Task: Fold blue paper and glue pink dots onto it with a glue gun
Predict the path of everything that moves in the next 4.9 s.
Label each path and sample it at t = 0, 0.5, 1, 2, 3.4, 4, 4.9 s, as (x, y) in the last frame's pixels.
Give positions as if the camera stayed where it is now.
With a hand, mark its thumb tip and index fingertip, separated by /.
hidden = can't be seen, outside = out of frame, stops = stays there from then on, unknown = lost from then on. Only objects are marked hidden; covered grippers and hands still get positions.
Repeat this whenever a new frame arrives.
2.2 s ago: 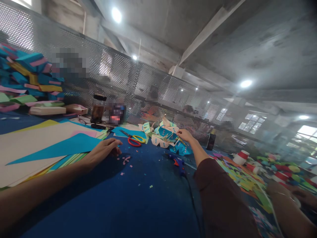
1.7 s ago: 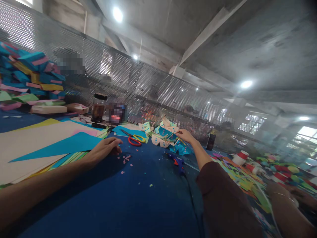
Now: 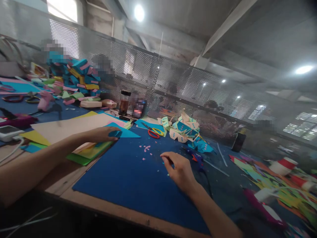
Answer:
blue paper triangle: (120, 132) (121, 127) (120, 123) (123, 116) (152, 175) (152, 172) (151, 171)
left hand: (119, 138)/(121, 130) (119, 131)/(116, 132) (119, 126)/(113, 128) (118, 115)/(117, 115) (133, 183)/(137, 185) (136, 188)/(138, 188) (138, 190)/(139, 190)
right hand: (164, 158)/(160, 157) (163, 158)/(159, 158) (163, 160)/(159, 159) (166, 154)/(163, 153) (180, 207)/(174, 193) (167, 201)/(165, 197) (162, 193)/(162, 199)

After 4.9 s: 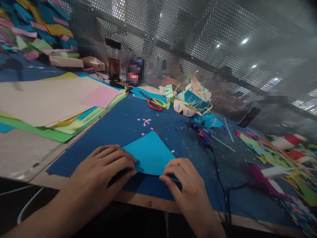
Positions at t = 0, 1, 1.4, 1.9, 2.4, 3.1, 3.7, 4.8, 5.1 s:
left hand: (135, 171)/(135, 171) (144, 172)/(139, 173) (144, 170)/(140, 174) (145, 170)/(140, 171) (146, 171)/(140, 173) (147, 171)/(140, 172) (148, 173)/(140, 171) (145, 171)/(140, 172) (141, 173)/(140, 173)
right hand: (164, 174)/(164, 179) (162, 172)/(166, 178) (162, 172)/(166, 179) (167, 173)/(170, 179) (173, 174)/(176, 179) (178, 174)/(183, 180) (182, 172)/(188, 180) (165, 177)/(165, 173) (164, 174)/(165, 178)

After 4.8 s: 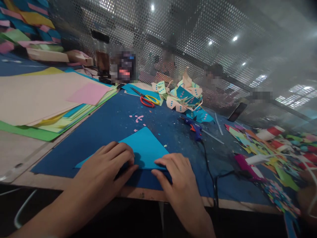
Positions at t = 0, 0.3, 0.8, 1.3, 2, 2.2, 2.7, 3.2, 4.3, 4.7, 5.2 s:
blue paper triangle: (144, 149) (142, 149) (141, 150) (139, 151) stops
left hand: (137, 166)/(132, 167) (133, 167)/(132, 168) (119, 165)/(117, 168) (109, 165)/(107, 165) (105, 163)/(101, 163) (103, 162)/(98, 164) (101, 161)/(98, 162) (100, 160)/(97, 162) (92, 159)/(88, 161) (87, 157)/(83, 159) (86, 155)/(81, 159)
right hand: (157, 170)/(157, 166) (156, 168)/(157, 171) stops

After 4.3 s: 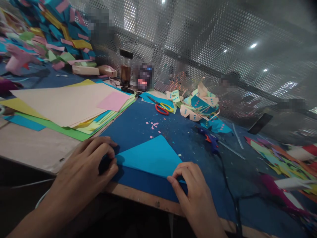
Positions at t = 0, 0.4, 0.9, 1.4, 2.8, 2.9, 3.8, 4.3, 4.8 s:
left hand: (116, 160)/(112, 161) (112, 158)/(109, 159) (111, 156)/(106, 159) (109, 157)/(108, 157) (149, 169)/(147, 173) (149, 168)/(147, 173) (148, 168)/(145, 173) stops
right hand: (171, 177)/(174, 182) (172, 177)/(174, 182) (172, 177)/(174, 182) (172, 177)/(174, 182) (157, 170)/(159, 176) (157, 171)/(160, 176) (164, 172)/(167, 178) (167, 171)/(170, 179) (177, 175)/(181, 182)

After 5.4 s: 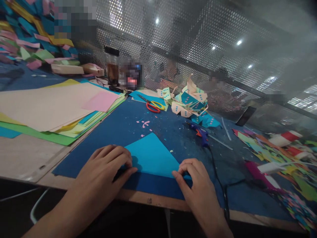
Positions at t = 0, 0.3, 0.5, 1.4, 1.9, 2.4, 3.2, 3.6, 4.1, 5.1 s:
blue paper triangle: (150, 155) (150, 156) (149, 156) (149, 156) (148, 156) (148, 157) (148, 157) (150, 154) (154, 144) (155, 133)
left hand: (136, 169)/(130, 169) (133, 169)/(130, 169) (133, 167)/(128, 168) (119, 165)/(111, 166) (113, 162)/(101, 164) (104, 157)/(103, 156) (107, 159)/(109, 155) (127, 167)/(128, 170) (135, 147)/(134, 152) (140, 134)/(141, 139)
right hand: (175, 171)/(180, 177) (174, 173)/(180, 178) (175, 172)/(180, 178) (174, 173)/(181, 179) (179, 172)/(183, 178) (192, 173)/(184, 172) (191, 175)/(183, 168) (165, 173)/(165, 176) (166, 162)/(167, 164) (160, 149)/(164, 149)

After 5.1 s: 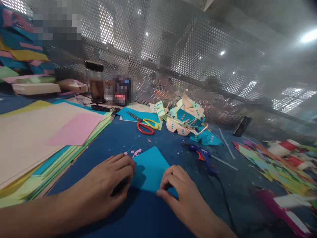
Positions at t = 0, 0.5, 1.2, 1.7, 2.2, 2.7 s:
left hand: (130, 178)/(130, 186) (133, 180)/(130, 188) (140, 185)/(132, 185) (139, 183)/(133, 182) (136, 183)/(136, 183) (137, 186)/(135, 185)
right hand: (157, 192)/(163, 194) (159, 192)/(163, 194) (156, 188)/(163, 191) (161, 188)/(166, 191) (167, 189)/(167, 190) (164, 192)/(166, 192)

